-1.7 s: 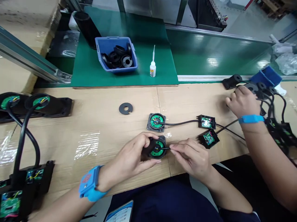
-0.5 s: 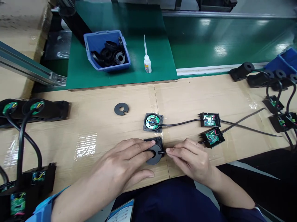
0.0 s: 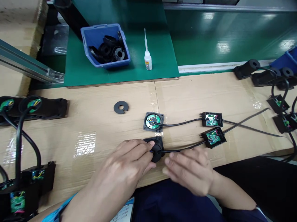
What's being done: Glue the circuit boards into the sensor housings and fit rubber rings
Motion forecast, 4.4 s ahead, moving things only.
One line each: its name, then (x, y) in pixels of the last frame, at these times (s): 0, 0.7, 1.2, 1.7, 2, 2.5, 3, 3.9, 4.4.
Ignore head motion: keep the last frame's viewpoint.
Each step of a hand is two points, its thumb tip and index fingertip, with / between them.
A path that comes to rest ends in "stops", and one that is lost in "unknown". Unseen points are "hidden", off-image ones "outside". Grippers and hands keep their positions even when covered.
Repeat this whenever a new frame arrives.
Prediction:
black rubber ring: (155, 152) (152, 147) (153, 148) (155, 152) (154, 152) (152, 153) (151, 153) stops
sensor housing with cable and circuit box: (155, 147) (153, 150) (154, 150) (155, 150) (154, 150) (151, 149) (151, 150) stops
sensor housing with cable and circuit box: (154, 121) (154, 121) (154, 121) (154, 121) (154, 121) (154, 122) (154, 127) (153, 127) (152, 126)
left hand: (152, 160)/(154, 159) (155, 147)/(159, 141) (159, 144)/(165, 143) (150, 148)/(162, 146) (149, 150)/(161, 146) (146, 126)/(145, 112) (154, 137)/(153, 130) (152, 137)/(152, 124) (123, 114)/(126, 104)
right hand: (166, 167)/(165, 162) (155, 170)/(156, 165) (155, 167)/(155, 161) (156, 168)/(155, 161) (160, 173)/(154, 161) (162, 173)/(154, 161) (160, 171)/(154, 162) (168, 126)/(168, 126) (168, 125)/(169, 127)

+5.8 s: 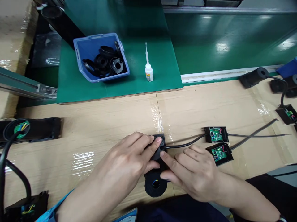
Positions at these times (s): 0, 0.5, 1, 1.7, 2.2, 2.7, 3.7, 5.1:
black rubber ring: (156, 184) (156, 184) (156, 184) (156, 184) (156, 184) (156, 176) (149, 186) (157, 182)
sensor housing with cable and circuit box: (155, 178) (155, 178) (155, 178) (155, 178) (155, 178) (158, 174) (150, 182) (158, 176)
left hand: (161, 163)/(161, 141) (155, 142)/(162, 127) (155, 143)/(163, 136) (165, 143)/(163, 134) (158, 180)/(160, 167) (152, 184)/(164, 184) (146, 186)/(148, 163) (159, 157)/(155, 155)
right hand: (163, 174)/(163, 155) (164, 168)/(162, 155) (160, 184)/(162, 154) (165, 185)/(166, 153) (171, 165)/(166, 154) (171, 164)/(165, 155) (172, 166)/(160, 154) (163, 193)/(164, 171)

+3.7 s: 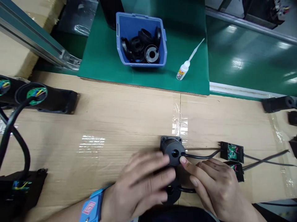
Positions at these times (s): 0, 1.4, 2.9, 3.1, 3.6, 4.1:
black rubber ring: (171, 192) (177, 189) (176, 192) stops
black rubber ring: (174, 153) (173, 152) (181, 152) stops
sensor housing with cable and circuit box: (172, 188) (177, 183) (178, 185) stops
sensor housing with cable and circuit box: (172, 149) (176, 150) (182, 150) stops
left hand: (164, 191)/(171, 167) (175, 162)/(174, 158) (174, 161)/(185, 147) (173, 161)/(185, 147) (190, 147)/(189, 146) (180, 143)/(190, 133)
right hand: (193, 176)/(181, 159) (181, 203)/(184, 179) (191, 181)/(192, 161) (185, 184)/(183, 161) (185, 177)/(184, 160) (186, 175)/(182, 161)

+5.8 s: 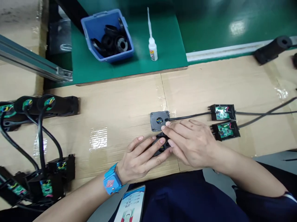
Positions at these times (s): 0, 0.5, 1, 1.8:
left hand: (158, 152)/(169, 150) (149, 153)/(152, 137) (157, 124)/(162, 118) (165, 127)/(160, 123)
right hand: (170, 143)/(163, 128) (163, 148)/(161, 128) (160, 150)/(161, 129) (167, 152)/(160, 145)

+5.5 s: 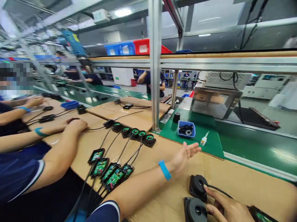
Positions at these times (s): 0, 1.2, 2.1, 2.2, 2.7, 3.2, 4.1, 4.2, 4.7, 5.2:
black rubber ring: (198, 211) (198, 211) (198, 211) (198, 211) (198, 211) (198, 211) (198, 211) (198, 211) (197, 209) (197, 204)
black rubber ring: hidden (200, 182) (202, 179) (201, 180) (203, 175) (205, 176) (200, 177) (200, 177) (199, 177) (202, 179)
sensor housing with cable and circuit box: (195, 211) (195, 211) (195, 211) (195, 211) (195, 211) (195, 211) (195, 211) (195, 211) (197, 208) (199, 203)
sensor housing with cable and circuit box: hidden (203, 181) (205, 179) (205, 181) (214, 178) (220, 177) (207, 176) (207, 176) (209, 175) (212, 177)
left hand: (187, 140)/(198, 145) (178, 135)/(206, 144) (203, 186)/(204, 164) (203, 195)/(205, 169) (201, 175)/(200, 174) (205, 184)/(202, 179) (203, 190)/(201, 183) (203, 189)/(201, 183) (202, 187)/(198, 181) (203, 188)/(201, 179)

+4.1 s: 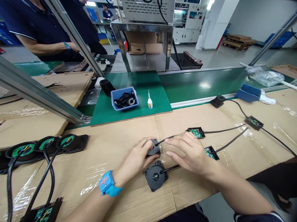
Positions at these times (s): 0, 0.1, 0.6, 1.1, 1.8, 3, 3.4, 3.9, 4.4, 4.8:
black rubber ring: (156, 176) (156, 176) (156, 177) (154, 173) (153, 162) hidden hidden hidden hidden hidden
sensor housing with cable and circuit box: (156, 176) (156, 176) (156, 176) (155, 173) (157, 163) (203, 113) stops
sensor housing with cable and circuit box: (153, 149) (153, 148) (153, 148) (156, 149) (161, 144) (215, 109) stops
sensor housing with cable and circuit box: (72, 143) (72, 143) (72, 143) (72, 143) (72, 143) (72, 143) (72, 143) (72, 143) (51, 154) (90, 141)
sensor housing with cable and circuit box: (48, 146) (48, 146) (48, 146) (48, 146) (48, 146) (48, 146) (48, 146) (48, 146) (22, 164) (70, 155)
left hand: (158, 154)/(155, 150) (158, 154)/(155, 150) (156, 154)/(151, 151) (157, 155)/(154, 147) (157, 171)/(154, 145) outside outside outside/(5, 199) unknown
right hand: (168, 152)/(166, 142) (167, 156)/(165, 146) (160, 190)/(158, 181) (156, 187)/(154, 175) (208, 163)/(204, 145) unknown

